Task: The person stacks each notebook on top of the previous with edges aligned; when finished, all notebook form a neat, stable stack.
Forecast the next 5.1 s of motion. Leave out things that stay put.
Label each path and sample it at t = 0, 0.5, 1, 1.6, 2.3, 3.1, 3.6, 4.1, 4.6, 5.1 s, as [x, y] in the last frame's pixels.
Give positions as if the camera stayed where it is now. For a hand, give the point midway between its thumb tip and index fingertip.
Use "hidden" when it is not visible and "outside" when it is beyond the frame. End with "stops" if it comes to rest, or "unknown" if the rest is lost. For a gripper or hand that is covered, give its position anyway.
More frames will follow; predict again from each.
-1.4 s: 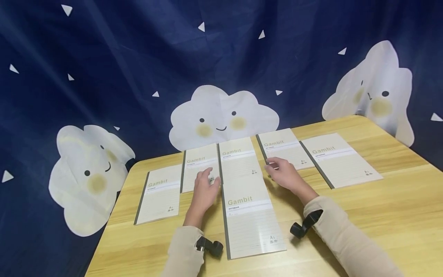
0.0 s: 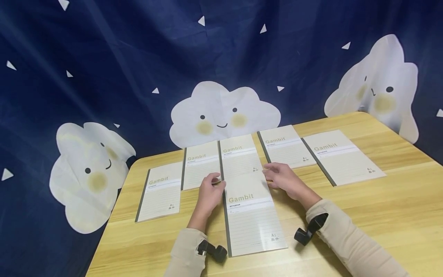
white Gambit notebook: [252, 211] [252, 211] [253, 211] [250, 207] [251, 200] [248, 192] [249, 188] [249, 183] [249, 178] [248, 171]

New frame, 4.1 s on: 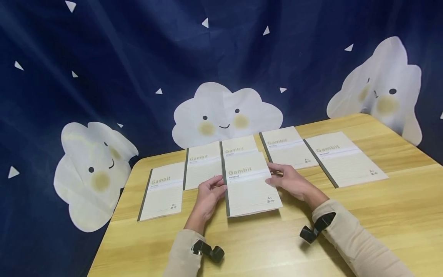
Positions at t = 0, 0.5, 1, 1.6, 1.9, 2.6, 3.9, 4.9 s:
white Gambit notebook: [251, 183] [251, 178] [250, 172] [245, 157] stops
left hand: [224, 182] [224, 181] [226, 177] [225, 162] [227, 161] [226, 164] [227, 168] [234, 159]
right hand: [266, 173] [267, 169] [266, 163] [259, 152] [255, 150] [254, 154] [253, 155] [257, 151]

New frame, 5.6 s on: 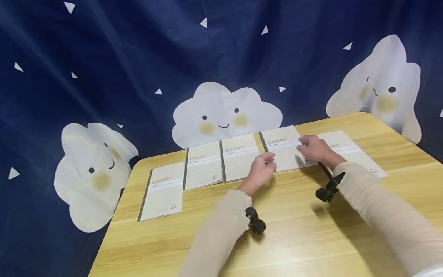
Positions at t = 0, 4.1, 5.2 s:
white Gambit notebook: [347, 155] [330, 148] [303, 148]
left hand: [274, 160] [318, 161] [283, 161]

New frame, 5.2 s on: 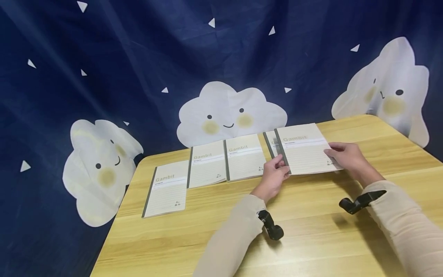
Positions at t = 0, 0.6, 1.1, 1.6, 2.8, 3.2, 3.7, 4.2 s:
white Gambit notebook: [308, 148] [285, 147] [265, 149] [248, 150] [245, 156] stops
left hand: [287, 161] [261, 160] [243, 163] [228, 163] [228, 171] [229, 172] [228, 172] [206, 167]
right hand: [326, 146] [304, 145] [284, 148] [268, 148] [263, 159] [263, 160] [263, 160] [248, 153]

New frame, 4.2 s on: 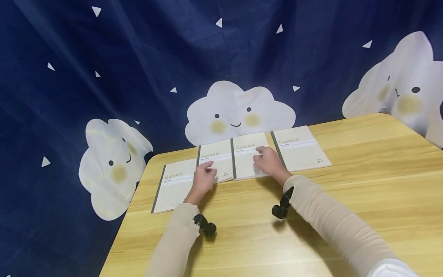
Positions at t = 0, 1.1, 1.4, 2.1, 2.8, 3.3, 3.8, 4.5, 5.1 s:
white Gambit notebook: [174, 184] [176, 184] [176, 184] [176, 185] [175, 186] [174, 186] [177, 184] [183, 179] [203, 171]
left hand: [213, 166] [163, 189] [160, 191] [156, 191] [156, 190] [157, 192] [156, 189] [163, 183] [181, 174]
right hand: [255, 152] [205, 180] [195, 187] [189, 187] [189, 187] [189, 188] [192, 185] [200, 178] [220, 173]

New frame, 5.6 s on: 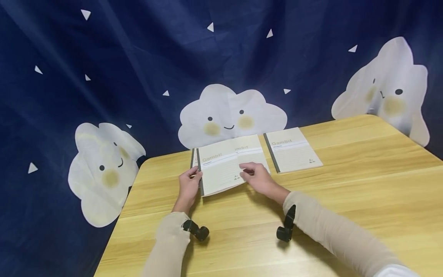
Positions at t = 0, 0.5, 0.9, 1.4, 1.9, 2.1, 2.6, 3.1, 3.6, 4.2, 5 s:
white Gambit notebook: [221, 166] [240, 160] [245, 157] stops
left hand: [198, 170] [218, 165] [225, 162] [228, 161] [229, 162] [229, 161] [229, 159] [240, 154] [268, 152] [279, 153] [278, 153]
right hand: [239, 170] [257, 163] [263, 160] [264, 161] [267, 166] [268, 167] [265, 163] [281, 150] [303, 148] [313, 147] [317, 149]

